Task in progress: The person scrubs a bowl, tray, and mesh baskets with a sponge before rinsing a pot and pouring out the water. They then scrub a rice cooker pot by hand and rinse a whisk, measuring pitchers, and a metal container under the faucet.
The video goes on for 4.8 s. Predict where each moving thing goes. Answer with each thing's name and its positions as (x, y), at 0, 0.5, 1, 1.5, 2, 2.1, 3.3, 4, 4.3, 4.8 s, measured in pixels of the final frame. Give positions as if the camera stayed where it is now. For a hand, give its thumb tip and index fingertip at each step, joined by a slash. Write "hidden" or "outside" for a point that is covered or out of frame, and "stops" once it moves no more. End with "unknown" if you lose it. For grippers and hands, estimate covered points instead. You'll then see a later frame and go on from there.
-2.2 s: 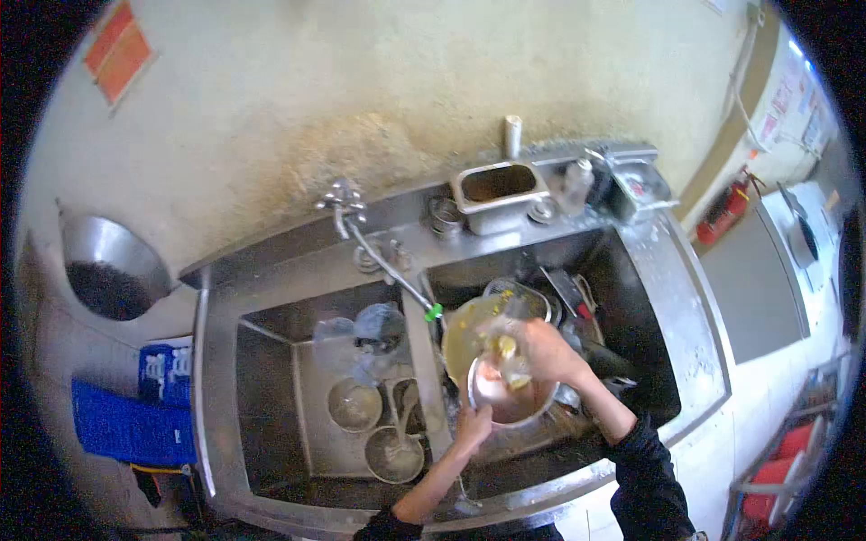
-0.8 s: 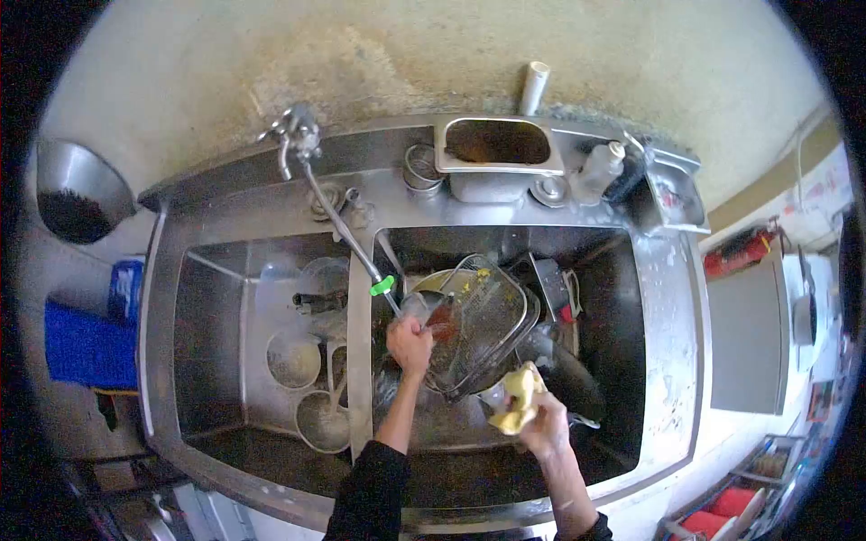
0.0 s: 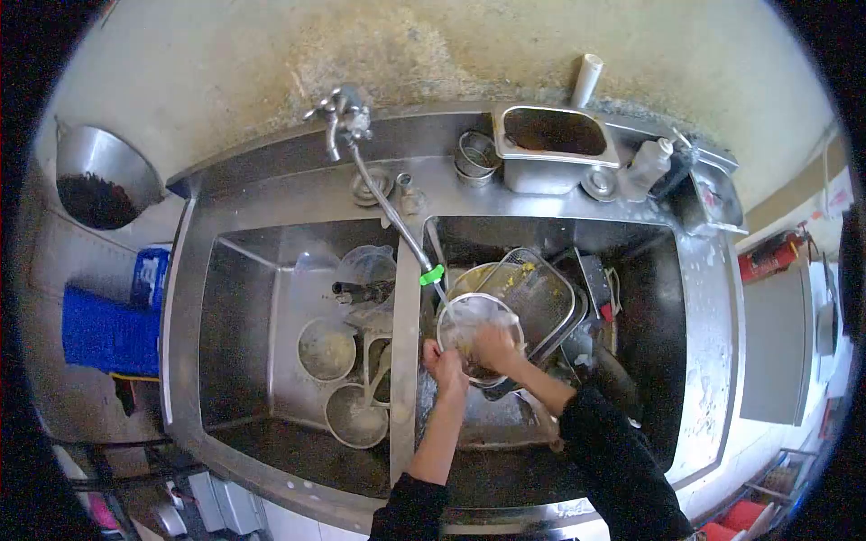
yellow sponge: (476, 337) (471, 332) (465, 346) (476, 326) (472, 355) (504, 320) (490, 372) (524, 376) (498, 379) (550, 365)
round steel bowl: (479, 338) (487, 337) (484, 335) (484, 338) (508, 349) (522, 353) (523, 388) (532, 404) (546, 418) (518, 378)
left hand: (452, 348)/(441, 353) (460, 350)/(449, 351) (461, 355)/(448, 354) (459, 352)/(448, 352) (477, 367)/(464, 350) (482, 377)/(474, 351) (479, 399)/(472, 380) (484, 395)/(496, 382) (515, 396)/(514, 369) (471, 382)/(482, 357)
right hand: (465, 347)/(470, 336) (470, 346)/(468, 337) (460, 351)/(459, 347) (475, 331)/(478, 334) (475, 354)/(482, 351) (493, 330)/(495, 333) (479, 393)/(476, 373) (527, 389)/(528, 376) (510, 389)/(518, 376) (538, 398)/(544, 386)

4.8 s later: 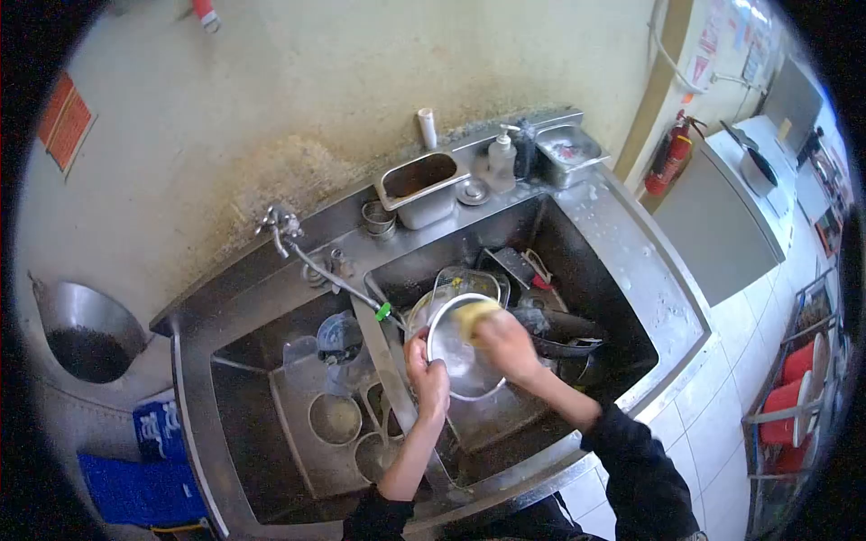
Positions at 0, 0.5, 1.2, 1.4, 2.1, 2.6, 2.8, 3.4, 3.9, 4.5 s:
yellow sponge: (475, 318) (463, 393) (473, 378) (472, 327) (355, 443) (506, 371) (493, 357) (529, 285) (448, 310) (410, 342)
round steel bowl: (470, 346) (467, 357) (460, 397) (461, 385) (345, 476) (308, 467) (324, 464) (321, 474) stops
rectangular steel tray: (478, 307) (478, 307) (478, 307) (478, 307) (478, 307) (479, 328) (467, 332) (502, 335) (464, 312) (457, 319)
left hand: (437, 362)/(434, 340) (433, 363)/(429, 355) (434, 373)/(442, 392) (425, 379)/(447, 395) (292, 465)/(318, 450) (302, 478)/(294, 482) (316, 471)/(302, 471) (443, 330)/(406, 321) (427, 353)/(411, 353) (414, 359)/(412, 365)
right hand: (482, 344)/(480, 333) (467, 412)/(459, 385) (479, 385)/(475, 371) (481, 336)/(471, 337) (335, 447)/(339, 441) (493, 375)/(506, 362) (486, 357)/(493, 349) (534, 310)/(520, 294) (447, 310)/(447, 300) (425, 357)/(414, 344)

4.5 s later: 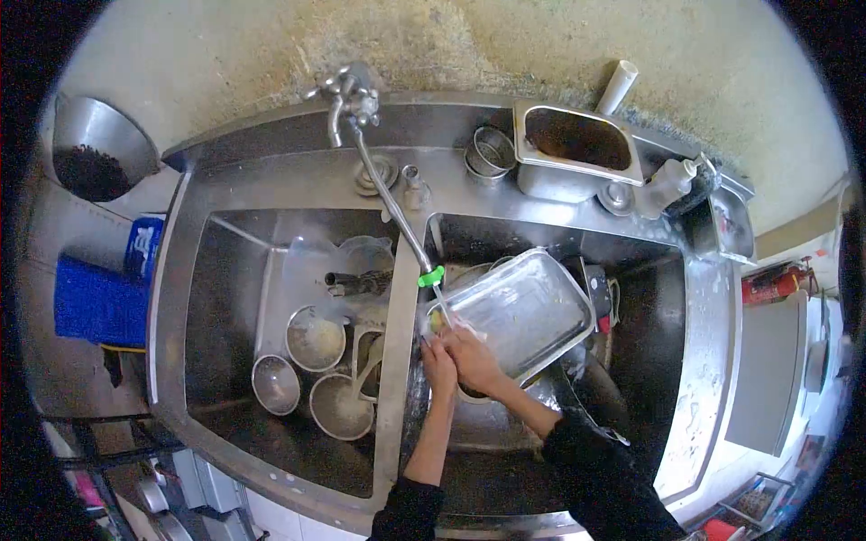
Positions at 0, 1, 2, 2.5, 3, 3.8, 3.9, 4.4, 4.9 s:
yellow sponge: (442, 323) (519, 267) (576, 346) (619, 263) (580, 301) (491, 378) (494, 388) (637, 450) (567, 515)
rectangular steel tray: (507, 321) (506, 328) (505, 329) (522, 329) (457, 320) (284, 350) (297, 356) (294, 325) (294, 325)
wire mesh basket: (515, 312) (515, 312) (515, 312) (515, 312) (510, 323) (502, 340) (509, 366) (489, 392) (489, 460)
left hand: (434, 338)/(428, 336) (446, 352)/(436, 336) (448, 338)/(448, 332) (440, 333)/(457, 352) (370, 377)/(392, 353) (300, 410)/(285, 408) (308, 422)/(279, 398) (387, 447)/(383, 414) (413, 495)/(369, 441)
right hand: (449, 350)/(446, 328) (501, 283)/(508, 268) (575, 368)/(570, 351) (599, 286)/(616, 267) (562, 314)/(571, 292) (502, 394)/(495, 387) (501, 397)/(494, 389) (605, 459)/(654, 410) (557, 510)/(560, 493)

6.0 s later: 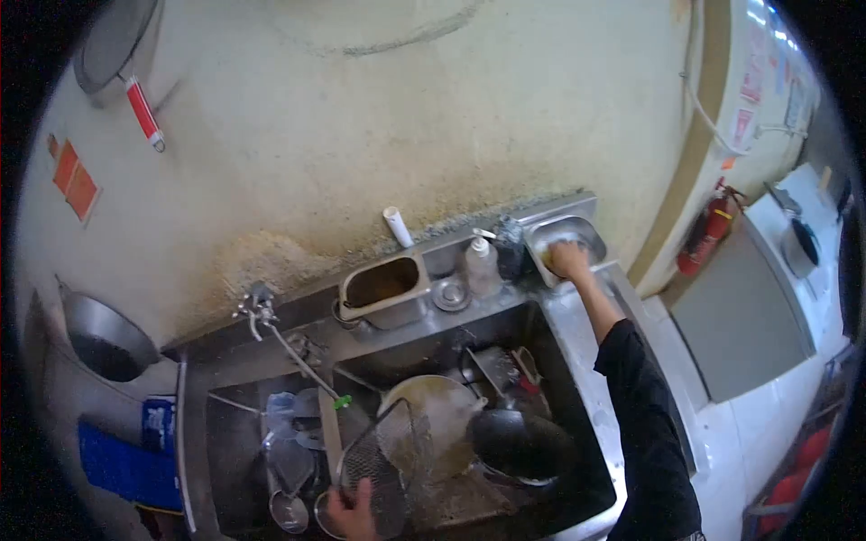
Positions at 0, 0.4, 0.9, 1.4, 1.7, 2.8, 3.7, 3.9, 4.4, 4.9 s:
yellow sponge: (552, 257) (548, 256) (445, 419) (415, 447) (394, 516) (400, 509) (376, 477) (400, 490) (510, 498) (540, 500)
wire mesh basket: (382, 467) (407, 438) (395, 467) (383, 461) (390, 466) (437, 456) (451, 460) (417, 464) (261, 485) (276, 488)
blackened two-handled wok: (521, 446) (521, 446) (521, 446) (521, 446) (521, 446) (521, 446) (521, 446) (521, 446) (521, 446) (505, 458)
left hand: (361, 491)/(344, 473) (348, 459)/(364, 475) (325, 485)/(351, 491) (302, 485)/(334, 485) (300, 487)/(328, 502) (370, 485)/(360, 462) (364, 483)/(372, 468) (336, 486)/(347, 474) (236, 520)/(236, 516) (311, 484)/(307, 476)
right hand: (549, 258)/(556, 249) (549, 241)/(544, 250) (454, 443)/(441, 431) (423, 470)/(408, 449) (421, 522)/(403, 514) (411, 532)/(390, 522) (382, 500)/(374, 493) (420, 501)/(406, 495) (497, 493)/(516, 482) (542, 468)/(547, 469)

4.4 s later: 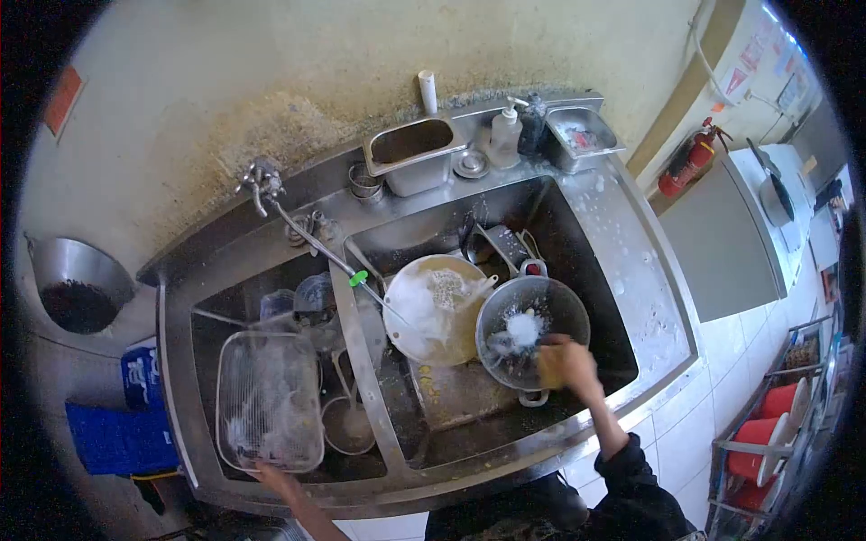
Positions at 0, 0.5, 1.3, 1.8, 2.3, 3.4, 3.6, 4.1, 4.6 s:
yellow sponge: (551, 365) (574, 369) (451, 281) (435, 296) (414, 290) (503, 299) (533, 283) (447, 385) (491, 303)
blackened two-handled wok: (532, 333) (533, 329) (441, 315) (449, 321) (458, 316) (466, 323) (473, 332) (265, 378) (306, 407)
left hand: (250, 453)/(248, 449) (346, 374)/(338, 365) (416, 355)/(410, 352) (433, 361)/(417, 350) (438, 357)/(432, 353) (455, 332)/(453, 352) (446, 359)/(443, 383) (275, 412)/(254, 403) (338, 423)/(329, 415)
right hand: (540, 359)/(553, 348) (574, 335)/(577, 336) (451, 283)/(445, 266) (436, 301)/(435, 285) (418, 300)/(409, 283) (504, 326)/(486, 297) (538, 284)/(520, 265) (451, 395)/(441, 388) (471, 308)/(474, 308)

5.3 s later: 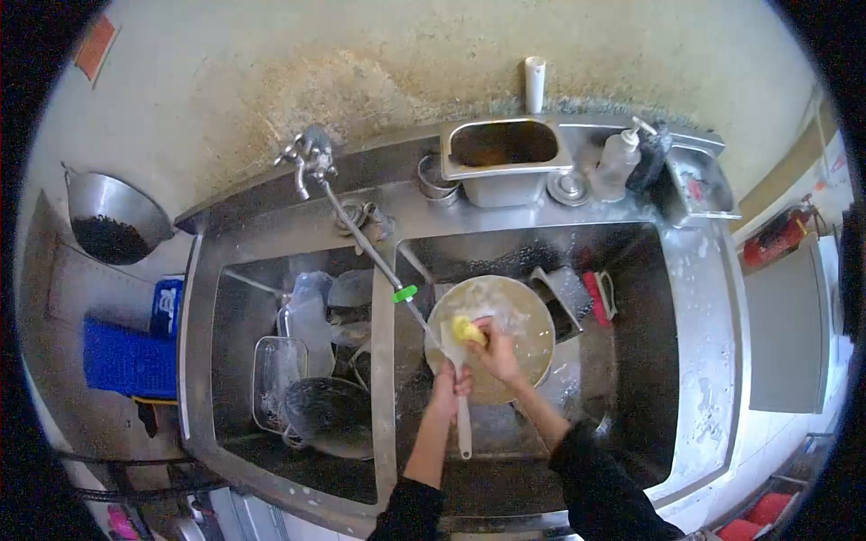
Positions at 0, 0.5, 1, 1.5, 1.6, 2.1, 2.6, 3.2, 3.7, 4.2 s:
yellow sponge: (467, 330) (450, 349) (460, 326) (455, 361) (467, 337) (453, 365) (572, 313) (635, 323) (680, 172) (695, 200)
white plastic serving spoon: (459, 381) (458, 407) (461, 396) (450, 400) (455, 400) (446, 365) (401, 408) (322, 440) stops
small square steel container: (562, 299) (562, 299) (562, 299) (562, 299) (562, 299) (562, 299) (556, 298) (623, 298) (476, 342) (478, 353)
left hand: (445, 353)/(462, 364) (443, 378)/(467, 386) (464, 382)/(466, 386) (448, 379)/(457, 385) (454, 380)/(464, 391) (432, 355)/(451, 359) (407, 420)/(411, 404) (410, 415)/(379, 382) (450, 349)/(438, 337) (477, 366)/(474, 361)
right hand: (468, 343)/(476, 327) (445, 348)/(453, 346) (450, 332)/(460, 331) (444, 353)/(456, 354) (459, 333)/(467, 334) (440, 363)/(450, 366) (558, 317)/(575, 298) (630, 322)/(629, 313) (676, 167)/(679, 157) (696, 182)/(692, 179)

